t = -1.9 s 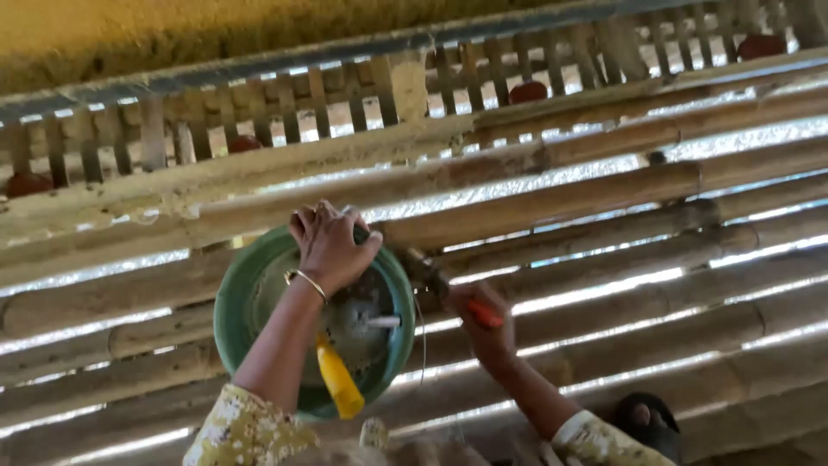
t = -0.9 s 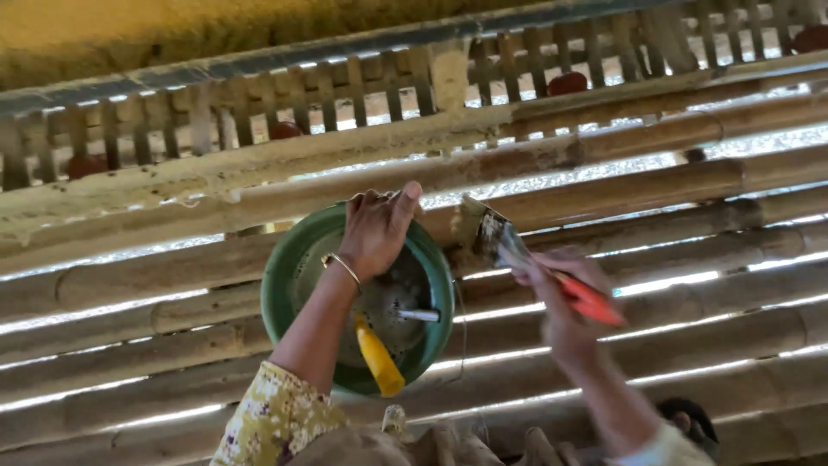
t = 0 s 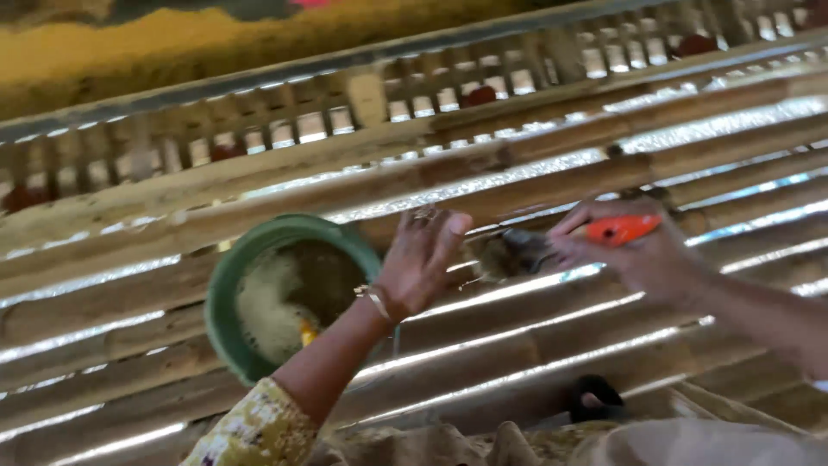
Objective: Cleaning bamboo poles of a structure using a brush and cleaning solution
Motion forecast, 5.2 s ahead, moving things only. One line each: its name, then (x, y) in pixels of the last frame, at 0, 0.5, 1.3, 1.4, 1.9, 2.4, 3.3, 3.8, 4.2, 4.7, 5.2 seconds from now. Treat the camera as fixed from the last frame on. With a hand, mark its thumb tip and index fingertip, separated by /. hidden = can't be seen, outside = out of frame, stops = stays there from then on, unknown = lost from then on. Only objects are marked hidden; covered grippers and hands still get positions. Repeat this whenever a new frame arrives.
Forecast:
paintbrush with orange-red handle: (563, 242) (651, 227) (650, 219) (638, 221) (621, 230) (652, 206) (620, 215) (665, 209) (655, 211) (638, 224) (660, 201)
left hand: (458, 220)/(461, 241) (614, 223)/(611, 231) (683, 212)/(673, 218) (683, 205)/(671, 214) (653, 197)/(640, 203) (656, 206)/(648, 211) (655, 207)/(642, 214) (649, 208)/(637, 220) (647, 210)/(638, 222) (665, 198)/(652, 212) (658, 201)/(647, 214)
right hand: (559, 249)/(549, 241) (646, 228)/(646, 228) (645, 227)/(645, 219) (625, 237)/(621, 243) (610, 241)/(615, 231) (633, 210)/(637, 216) (613, 225)/(608, 228) (672, 199)/(646, 216) (642, 217)/(655, 203) (623, 232)/(634, 224) (647, 213)/(652, 203)

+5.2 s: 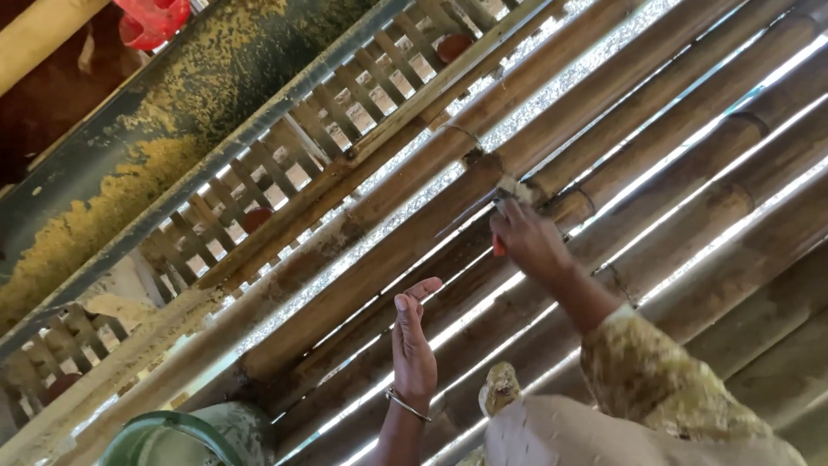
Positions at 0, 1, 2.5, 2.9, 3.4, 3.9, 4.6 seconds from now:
paintbrush with orange-red handle: (506, 216) (504, 211) (509, 215) (485, 237) (503, 240) (491, 254) (535, 222)
left hand: (399, 301)/(440, 283) (388, 305)/(429, 286) (376, 311)/(422, 293) (366, 315)/(413, 295) (357, 327)/(403, 302) (360, 334)/(408, 307) (360, 334)/(408, 315)
right hand: (500, 233)/(497, 223) (480, 227)/(490, 228) (506, 236)/(502, 234) (480, 264)/(475, 246) (498, 258)/(496, 242) (496, 281)/(487, 282) (539, 213)/(545, 227)

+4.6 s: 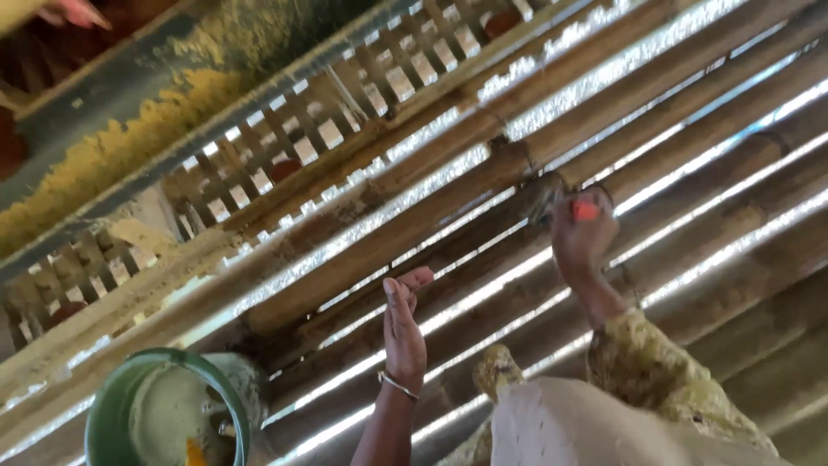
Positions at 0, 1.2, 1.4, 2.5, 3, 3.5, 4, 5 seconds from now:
paintbrush with orange-red handle: (559, 207) (553, 184) (541, 190) (533, 218) (490, 267) (456, 268) (454, 251) outside
left hand: (388, 284)/(431, 277) (406, 267)/(450, 256) (398, 272)/(442, 264) (382, 280)/(428, 266) (436, 310)/(431, 298) (392, 297)/(387, 276) (373, 292)/(373, 268) (163, 353)/(193, 340)
right hand: (565, 199)/(569, 212) (558, 173)/(558, 176) (551, 182)/(555, 184) (539, 221)/(545, 223) (496, 286)/(490, 278) (452, 276)/(453, 271) (456, 255)/(460, 251) outside

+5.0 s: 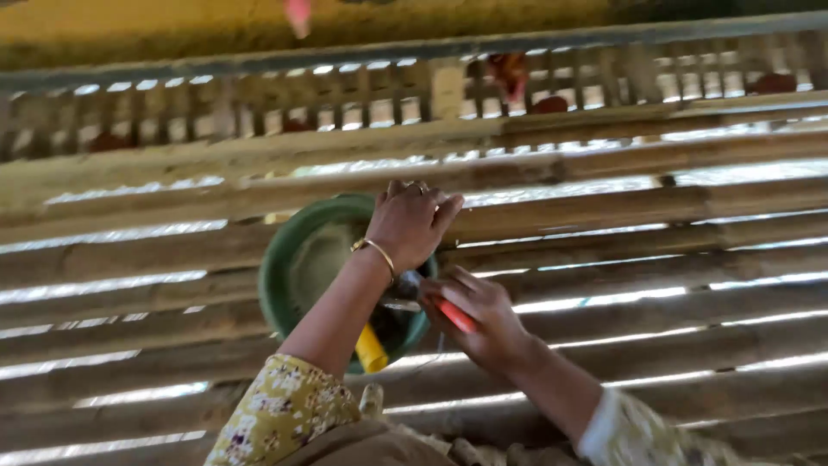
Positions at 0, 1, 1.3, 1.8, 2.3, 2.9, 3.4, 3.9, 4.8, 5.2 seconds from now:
paintbrush with orange-red handle: (430, 296) (532, 276) (491, 287) (519, 291) (556, 282) (496, 282) (509, 282) (514, 283) (514, 248) (578, 249)
left hand: (459, 201)/(445, 207) (499, 227)/(479, 241) (497, 223)/(477, 240) (496, 221)/(476, 241) (497, 219)/(476, 242) (494, 216)/(477, 238) (495, 212)/(479, 224) (489, 197)/(481, 213) stops
right hand: (422, 300)/(414, 291) (535, 287)/(536, 281) (484, 286)/(484, 280) (524, 310)/(519, 295) (554, 288)/(554, 292) (492, 284)/(493, 281) (501, 298)/(502, 289) (512, 305)/(509, 290) (517, 263)/(520, 260) (585, 242)/(582, 250)

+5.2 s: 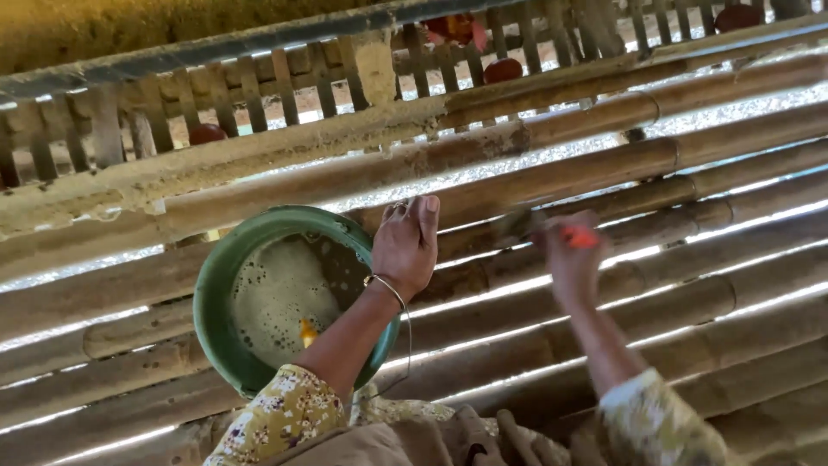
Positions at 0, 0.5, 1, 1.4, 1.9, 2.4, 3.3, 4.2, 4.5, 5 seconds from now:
paintbrush with orange-red handle: (546, 230) (497, 291) (462, 302) (483, 299) (541, 266) (411, 307) (521, 257) (518, 254) (534, 249) (471, 276)
left hand: (439, 201)/(433, 212) (438, 202)/(436, 212) (439, 198)/(436, 213) (434, 201)/(434, 213) (364, 188)/(402, 193) (349, 194)/(382, 210) (467, 231)/(466, 250) (455, 236)/(472, 228) stops
right hand: (553, 221)/(551, 231) (513, 282)/(511, 283) (479, 297)/(485, 295) (505, 307)/(503, 305) (531, 273)/(533, 271) (409, 322)/(405, 312) (524, 265)/(525, 265) (516, 260)/(519, 258) (544, 254)/(540, 261) (457, 274)/(460, 271)

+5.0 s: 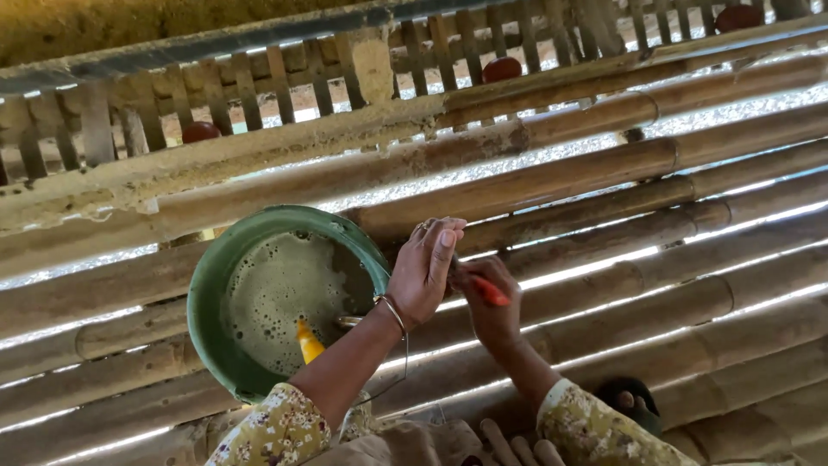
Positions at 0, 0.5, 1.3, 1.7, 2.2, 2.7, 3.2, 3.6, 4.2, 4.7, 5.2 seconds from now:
paintbrush with orange-red handle: (468, 277) (478, 273) (462, 270) (457, 273) (471, 243) (493, 236) (526, 279) (370, 324) (628, 238) (622, 233) (593, 240)
left hand: (447, 234)/(466, 225) (440, 235)/(459, 216) (436, 236)/(457, 216) (435, 231)/(456, 214) (429, 229)/(453, 212) (430, 229)/(454, 211) (385, 163)/(445, 196) (376, 159)/(427, 177) (639, 195)/(632, 219) (642, 200)/(633, 215) (656, 207)/(643, 227)
right hand: (453, 275)/(457, 271) (476, 286)/(468, 276) (449, 274)/(454, 269) (460, 275)/(462, 273) (470, 244)/(481, 243) (493, 227)/(502, 233) (509, 277)/(501, 278) (379, 342)/(375, 331) (626, 241)/(626, 240) (607, 250)/(616, 239) (601, 264)/(599, 253)

